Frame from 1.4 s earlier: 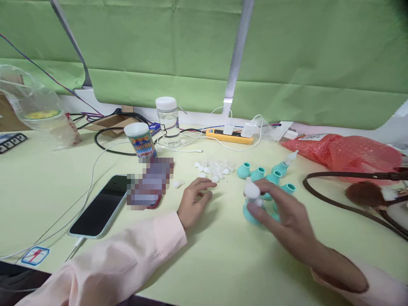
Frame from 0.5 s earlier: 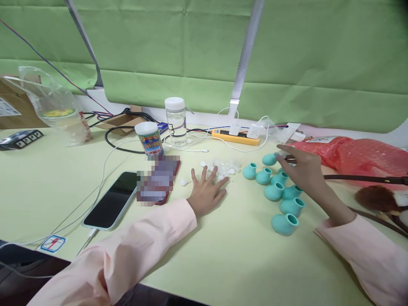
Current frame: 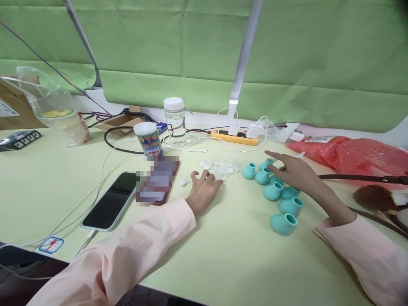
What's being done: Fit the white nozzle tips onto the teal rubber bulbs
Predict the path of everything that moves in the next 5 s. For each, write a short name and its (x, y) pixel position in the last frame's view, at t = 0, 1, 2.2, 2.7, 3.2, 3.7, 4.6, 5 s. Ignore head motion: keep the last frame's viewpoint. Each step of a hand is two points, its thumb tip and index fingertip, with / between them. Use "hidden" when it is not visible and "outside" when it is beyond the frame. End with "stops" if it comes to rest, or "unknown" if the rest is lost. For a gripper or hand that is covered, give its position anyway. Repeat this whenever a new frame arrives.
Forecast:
clear plastic nozzle connector: hidden hidden hidden (226, 174) (240, 196) (235, 209) (242, 196) (234, 199)
left hand: (216, 185)/(222, 183) (208, 184)/(217, 184) (222, 177)/(226, 179) (225, 177)/(223, 182) (231, 195)/(238, 204) (225, 190)/(228, 192) (228, 196)/(224, 191) (229, 199)/(226, 194)
right hand: (268, 165)/(265, 153) (265, 193)/(260, 184) (258, 189)/(254, 182) (258, 189)/(254, 182) (242, 208)/(240, 190) (236, 217)/(230, 207) (240, 198)/(236, 196) (237, 200)/(229, 201)

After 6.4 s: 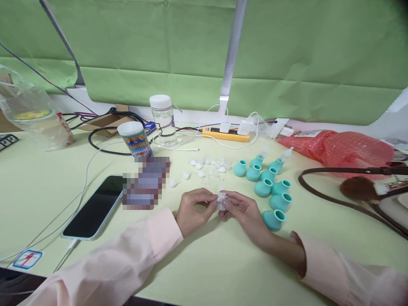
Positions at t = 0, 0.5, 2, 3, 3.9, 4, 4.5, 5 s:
teal rubber bulb: (263, 187) (263, 187) (263, 187) (258, 192) (233, 215) (229, 218) (238, 202) (234, 213)
clear plastic nozzle connector: (222, 201) (223, 200) (219, 204) (212, 199) (214, 196) (214, 197) (215, 200) (213, 210)
left hand: (218, 203)/(223, 203) (221, 216)/(227, 193) (221, 210)/(219, 201) (213, 204)/(213, 196) (215, 201)/(218, 192) (216, 201)/(218, 193) (210, 197)/(211, 211) (210, 198)/(203, 215)
right hand: (224, 201)/(220, 194) (226, 198)/(230, 198) (223, 207)/(228, 198) (265, 187)/(262, 186) unknown

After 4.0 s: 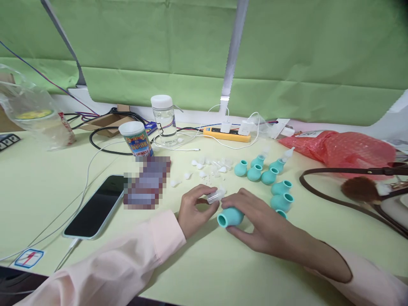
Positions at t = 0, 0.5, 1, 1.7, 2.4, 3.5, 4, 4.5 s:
teal rubber bulb: (231, 218) (240, 202) (236, 213) (230, 216) (232, 219) (230, 225) (229, 229) (231, 224)
clear plastic nozzle connector: (215, 196) (216, 200) (214, 210) (213, 210) (215, 213) (214, 216) (212, 219) (214, 211)
left hand: (217, 201)/(219, 192) (211, 197)/(212, 211) (211, 198)/(205, 215) (213, 196)/(200, 213) (211, 201)/(203, 219) (212, 201)/(203, 218) (220, 202)/(230, 193) (216, 195)/(216, 195)
right hand: (230, 225)/(221, 213) (236, 209)/(230, 199) (233, 220)/(226, 210) (227, 219)/(224, 209) (228, 219)/(222, 215) (218, 234)/(219, 222) (215, 235)/(215, 227) (217, 226)/(221, 224)

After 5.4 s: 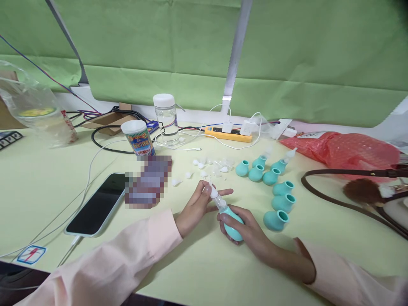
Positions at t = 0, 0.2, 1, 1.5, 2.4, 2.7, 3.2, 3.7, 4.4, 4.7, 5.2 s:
teal rubber bulb: (233, 224) (233, 224) (233, 225) (234, 226) (234, 227) (234, 227) (233, 227) (230, 237) (253, 199) (258, 199) (258, 197)
clear plastic nozzle connector: (220, 203) (220, 204) (220, 204) (220, 206) (221, 207) (222, 207) (222, 207) (227, 216) (255, 188) (262, 189) hidden
white nozzle tip: (213, 192) (213, 193) (213, 194) (214, 197) (216, 200) (217, 200) (218, 200) (224, 204) (255, 178) (262, 182) (271, 184)
left hand: (213, 183)/(213, 194) (211, 184)/(212, 195) (215, 188)/(213, 198) (215, 189)/(213, 199) (216, 195)/(221, 203) (217, 195)/(223, 204) (218, 195)/(224, 207) (221, 199)/(230, 209) (214, 200)/(217, 185) (213, 197)/(217, 186) (210, 188)/(215, 191)
right hand: (221, 212)/(225, 225) (220, 214)/(228, 228) (221, 212)/(225, 225) (222, 214)/(229, 228) (220, 214)/(230, 229) (222, 213)/(231, 227) (222, 216)/(230, 229) (221, 221)/(220, 219) (255, 194)/(252, 182) (261, 191)/(260, 184) (260, 186)/(262, 180)

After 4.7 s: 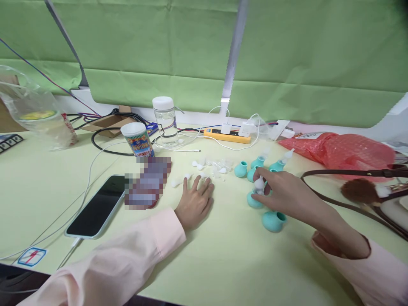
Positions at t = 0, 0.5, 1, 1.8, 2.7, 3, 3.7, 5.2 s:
white nozzle tip: (259, 183) (269, 185) stops
clear plastic nozzle connector: hidden hidden hidden (221, 172) (220, 206) (220, 202) (220, 205) (220, 211)
left hand: (212, 199)/(215, 188) (209, 189)/(214, 192) (212, 179)/(220, 178) (221, 179)/(223, 183) (217, 199)/(217, 193) (217, 198)/(217, 192) (221, 201)/(220, 200) (224, 214)/(222, 206)
right hand: (259, 192)/(257, 185) (257, 187)/(260, 181) (257, 186)/(261, 180) (253, 183)/(252, 171) (223, 207)/(224, 201) (225, 202)/(228, 197) (224, 203)/(226, 199) (221, 216)/(223, 205)

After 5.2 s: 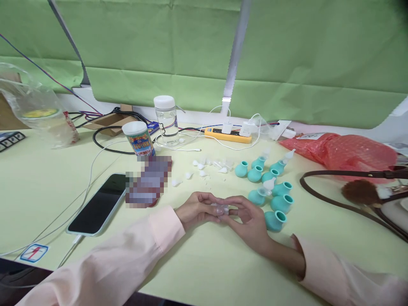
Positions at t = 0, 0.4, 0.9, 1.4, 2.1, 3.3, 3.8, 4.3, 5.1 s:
teal rubber bulb: (241, 170) (241, 170) (241, 170) (241, 170) (242, 168) (201, 207) (204, 205) (203, 207) (206, 209)
left hand: (224, 213)/(222, 205) (224, 205)/(224, 208) (226, 207)/(226, 207) (214, 185)/(218, 181) (244, 175)/(250, 170) (215, 212)/(216, 207) (218, 219)/(215, 208) (218, 226)/(216, 211) (222, 221)/(217, 208)
right hand: (222, 215)/(224, 204) (222, 215)/(225, 205) (222, 215)/(226, 205) (222, 212)/(223, 204) (222, 219)/(221, 216) (227, 216)/(226, 207) (226, 218)/(226, 215) (224, 222)/(224, 215) (224, 214)/(227, 209)

